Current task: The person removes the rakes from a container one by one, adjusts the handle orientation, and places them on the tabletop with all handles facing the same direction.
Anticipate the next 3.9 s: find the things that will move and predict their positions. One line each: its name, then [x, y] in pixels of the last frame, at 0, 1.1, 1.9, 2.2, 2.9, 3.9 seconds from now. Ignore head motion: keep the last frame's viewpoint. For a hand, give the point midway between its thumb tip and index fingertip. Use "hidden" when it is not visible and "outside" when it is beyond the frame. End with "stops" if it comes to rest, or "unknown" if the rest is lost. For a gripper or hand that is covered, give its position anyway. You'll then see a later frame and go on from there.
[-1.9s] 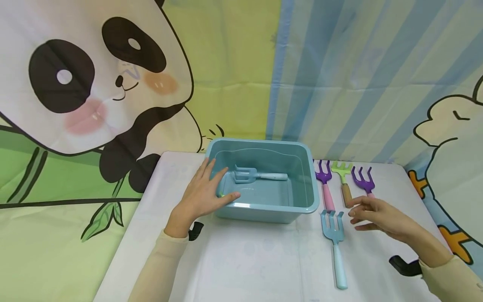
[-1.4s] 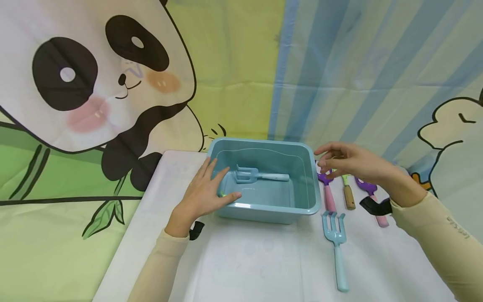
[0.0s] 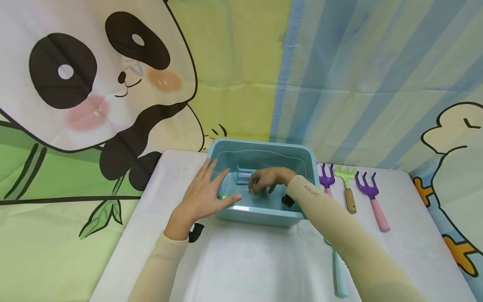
green rake with wooden handle: hidden hidden [244, 193] [246, 185] [266, 168] [338, 187]
right hand: [249, 193] [250, 215] [250, 200] [251, 193] [272, 177] [341, 200]

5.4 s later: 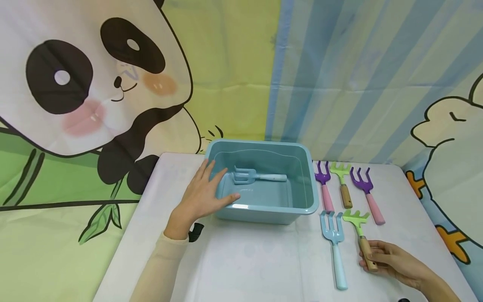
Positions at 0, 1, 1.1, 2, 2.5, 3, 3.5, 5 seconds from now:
right hand: [366, 252] [365, 217] [361, 208] [287, 154] [261, 166] [257, 174] stops

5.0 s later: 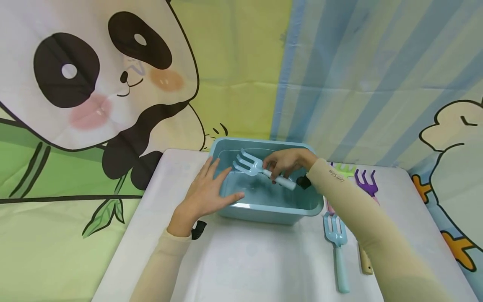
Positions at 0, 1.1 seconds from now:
light blue toy rake: [264, 171] [306, 160]
right hand: [265, 176] [299, 162]

